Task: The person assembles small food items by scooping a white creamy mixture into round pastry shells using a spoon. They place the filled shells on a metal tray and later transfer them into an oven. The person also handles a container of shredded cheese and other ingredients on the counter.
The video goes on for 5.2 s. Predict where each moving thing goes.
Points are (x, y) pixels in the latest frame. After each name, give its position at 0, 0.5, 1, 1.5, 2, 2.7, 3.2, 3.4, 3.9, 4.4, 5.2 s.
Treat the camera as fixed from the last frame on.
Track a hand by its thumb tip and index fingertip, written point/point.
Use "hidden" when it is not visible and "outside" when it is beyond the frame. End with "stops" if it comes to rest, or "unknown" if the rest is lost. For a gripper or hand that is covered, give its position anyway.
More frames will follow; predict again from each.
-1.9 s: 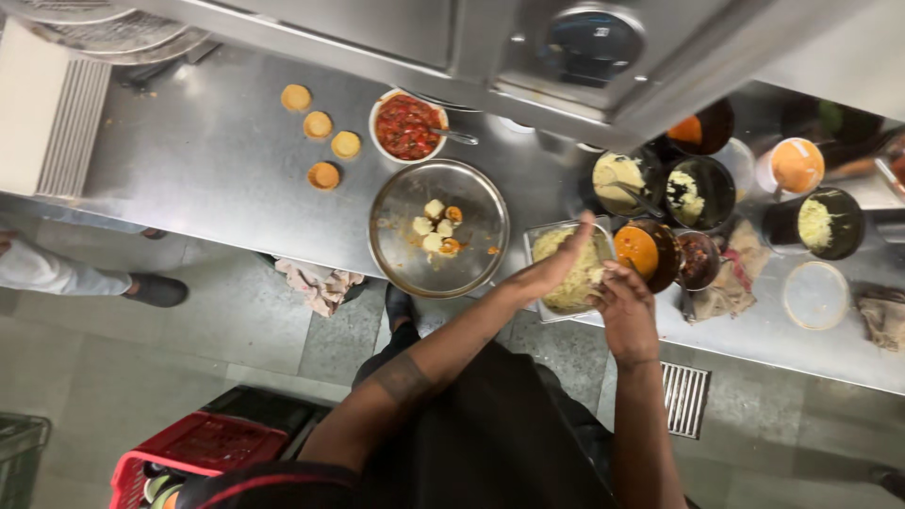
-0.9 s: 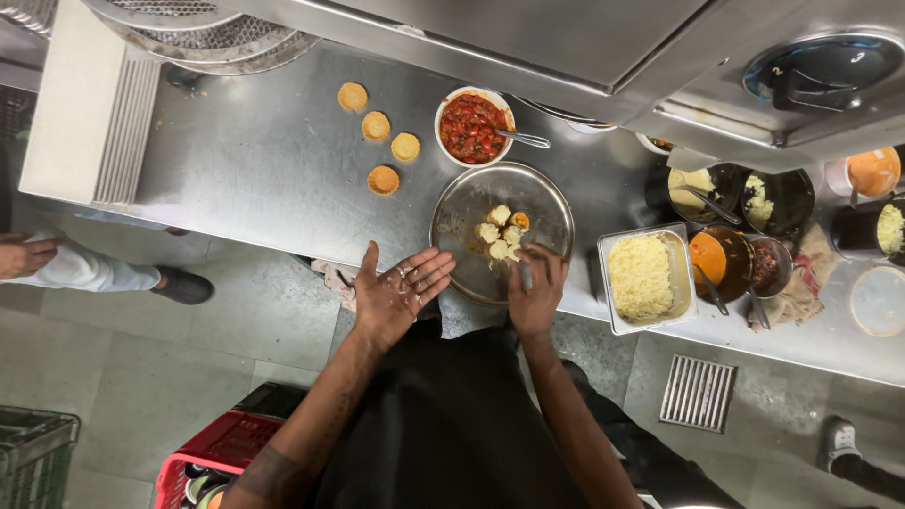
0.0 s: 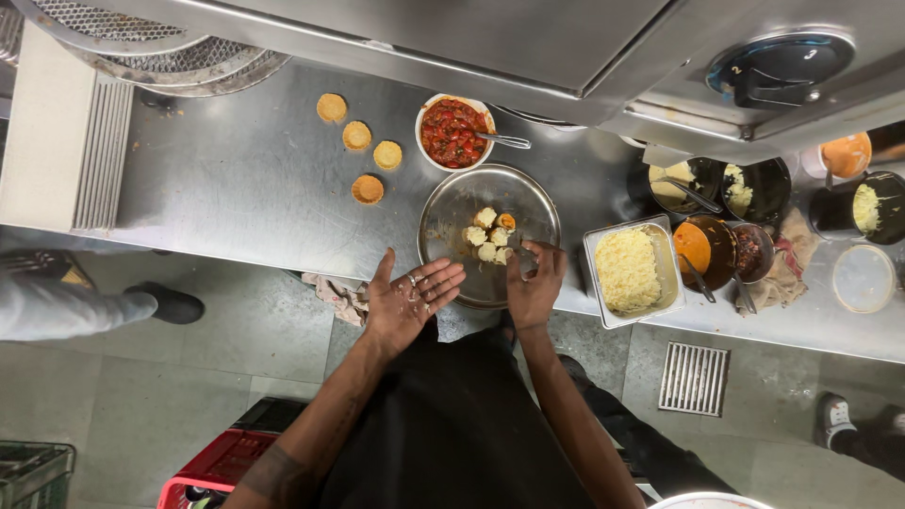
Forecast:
clump of shredded cheese: hidden hidden hidden (623, 294) (648, 288) (688, 277) (702, 279) (694, 280) (677, 284) (670, 290) (671, 290)
left hand: (385, 249)/(447, 262) (458, 252)/(501, 276) (593, 270)/(590, 295) (598, 265)/(599, 286) (599, 266)/(601, 288) (673, 261)/(670, 257) (701, 286)/(704, 272) (693, 288)/(696, 276) (675, 282)/(674, 275) (656, 243)/(651, 238) (628, 196)/(630, 198)
right hand: (510, 254)/(525, 245) (586, 271)/(591, 260) (633, 274)/(632, 249) (618, 299)/(613, 281) (630, 294)/(627, 287) (693, 293)/(688, 275) (696, 290)/(693, 274) (688, 292)/(687, 277) (684, 292)/(672, 281) (679, 295)/(671, 287) (685, 292)/(674, 289)

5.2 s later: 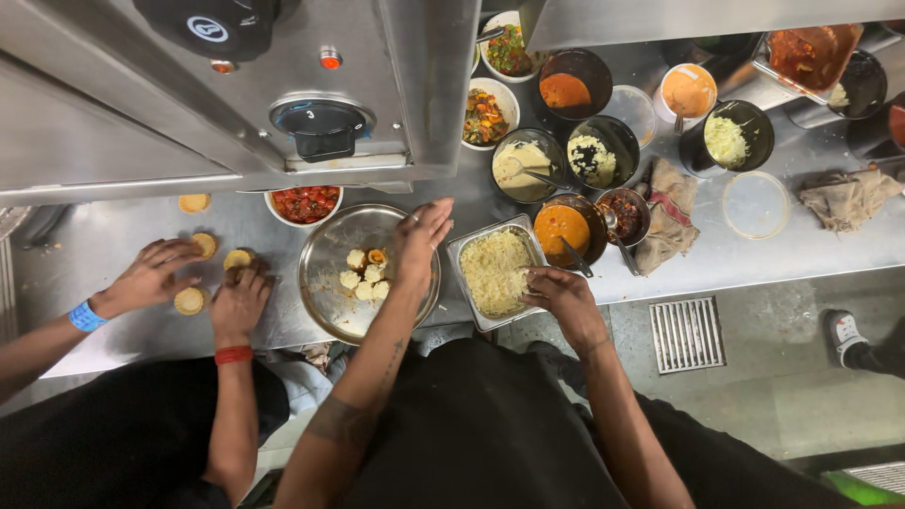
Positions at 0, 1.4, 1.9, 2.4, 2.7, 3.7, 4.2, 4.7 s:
clump of shredded cheese: (525, 280) hidden hidden hidden (492, 274) (495, 280) hidden hidden
left hand: (439, 206)/(451, 204) (470, 223)/(540, 240) (464, 227)/(537, 239) (463, 222)/(535, 231) (459, 224)/(533, 232) (467, 216)/(545, 242) (472, 218)/(544, 236) (498, 213)/(544, 246)
right hand: (537, 279)/(528, 278) (499, 285)/(494, 274) (495, 287)/(491, 276) (494, 277)/(493, 260) (506, 290)/(491, 263) (498, 290)/(488, 273) (499, 286)/(499, 268) (531, 276)/(518, 262)

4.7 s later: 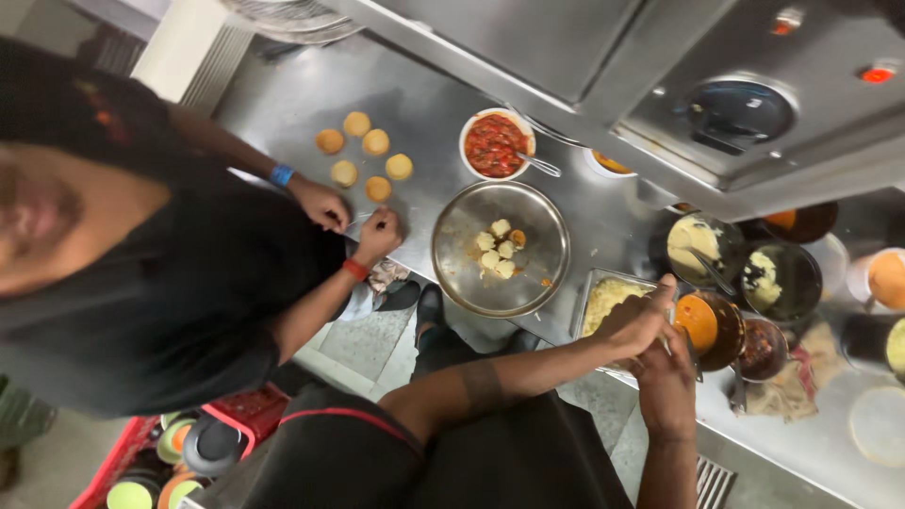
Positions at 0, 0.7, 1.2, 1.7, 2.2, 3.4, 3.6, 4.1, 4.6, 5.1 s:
clump of shredded cheese: hidden (569, 286) (507, 228) (504, 237) stops
left hand: (670, 276)/(675, 328) (502, 265)/(524, 265) (364, 257)/(407, 285) (374, 256)/(409, 287) (381, 222)/(442, 258) (589, 250)/(627, 292) (618, 267)/(665, 324) (656, 474)/outside outside outside
right hand: (654, 347)/(646, 326) (582, 298)/(584, 281) (504, 234)/(510, 224) (508, 238)/(514, 233) (540, 240)/(539, 239) (631, 394)/(620, 388) (624, 399)/(616, 398) outside unknown

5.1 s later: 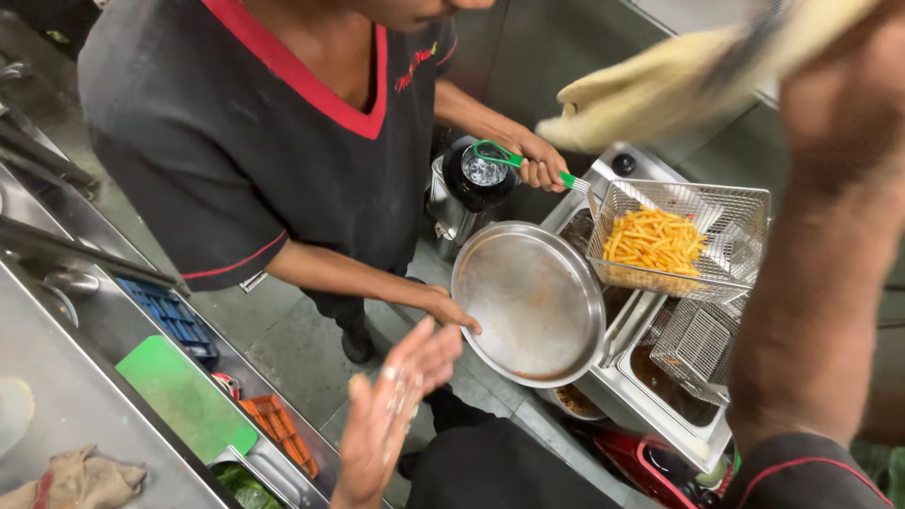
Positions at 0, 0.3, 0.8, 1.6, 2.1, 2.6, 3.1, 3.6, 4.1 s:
pale yellow cloth: (679, 85) (698, 237) (600, 247) (361, 391) hidden hidden hidden hidden hidden
left hand: (353, 376)/(431, 320) (626, 148)/(608, 118) (546, 381)/(571, 373) outside outside outside outside outside outside
right hand: outside (685, 288)/(689, 250) (648, 437)/(632, 380) (285, 445)/(290, 430) outside outside outside outside outside

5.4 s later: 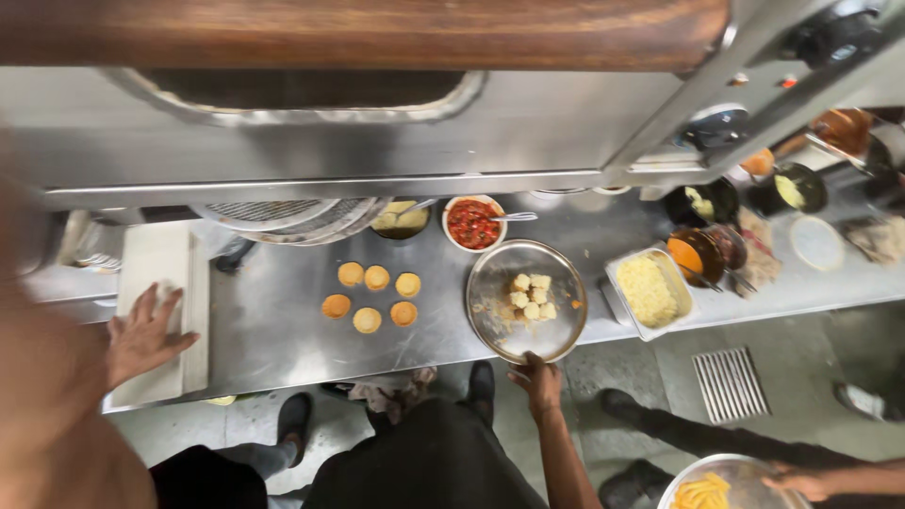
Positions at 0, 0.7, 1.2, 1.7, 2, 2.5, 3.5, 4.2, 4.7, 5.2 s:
round metal tray: (526, 301) (525, 349) (699, 493) outside outside (603, 104) outside outside outside hidden
steel oven door with window and wooden handle: (297, 88) (292, 78) (372, 161) (373, 215) (413, 247) (433, 269) (429, 265) (426, 264) (420, 262) (387, 121)
left hand: (215, 318)/(183, 259) (214, 43)/outside (308, 280)/(276, 186) (333, 390)/(319, 371) (345, 395)/(348, 366) (356, 390)/(361, 368) (371, 391)/(373, 370) (362, 388)/(364, 364) (357, 396)/(362, 369) (357, 223)/(332, 143)
right hand: (531, 355)/(525, 355) (530, 418)/(523, 413) outside outside outside/(831, 482) (694, 244)/(668, 225) (435, 75)/(458, 64) outside (461, 2)/outside outside/(851, 497)

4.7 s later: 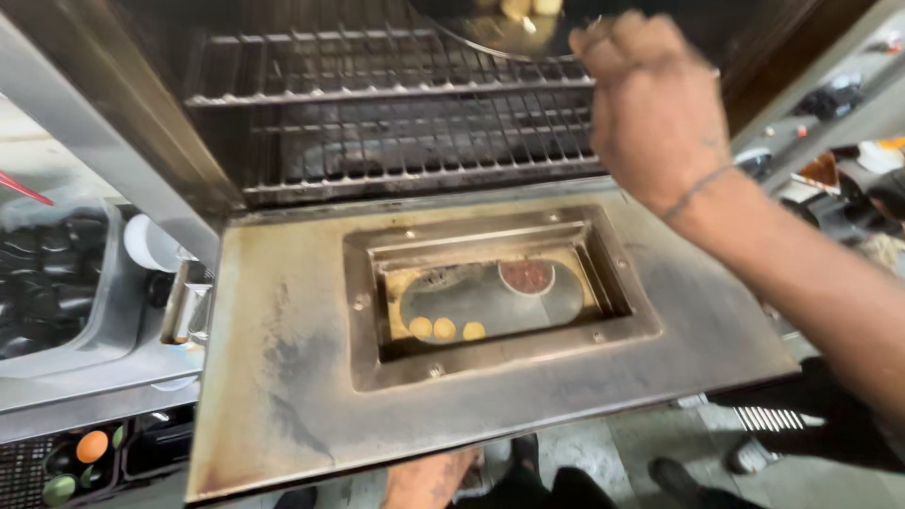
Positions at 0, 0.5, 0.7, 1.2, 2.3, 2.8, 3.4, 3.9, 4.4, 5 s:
black pot of white creamy mixture: (521, 258) (521, 258) (521, 258) (521, 258) (531, 253) (577, 286) (623, 278) stops
metal spoon: (541, 246) (541, 246) (541, 246) (541, 246) (541, 246) (541, 246) (541, 246) (607, 274) (634, 268) (671, 252)
orange-brown pastry shell: (469, 349) (469, 349) (469, 349) (469, 349) (467, 337) (467, 334) (465, 345) (500, 339) (548, 302) (459, 341)
steel oven door with window and wooden handle: (492, 297) (560, 173) (625, 150) (637, 151) stops
left hand: (470, 431)/(469, 403) (569, 250)/(564, 192) (612, 191)/(622, 126) (528, 233)/(478, 259) (477, 353)/(446, 322) (473, 348)/(453, 328) (470, 350)/(447, 343) (509, 351)/(485, 336) (551, 312)/(524, 300) (463, 346)/(435, 336)
right hand: (618, 86)/(580, 46) outside outside (638, 368)/(630, 351) (514, 253)/(518, 272) (574, 306)/(571, 322) (598, 317)/(595, 333) (600, 275)/(601, 267) (609, 285)/(608, 276) (643, 279)/(642, 269)

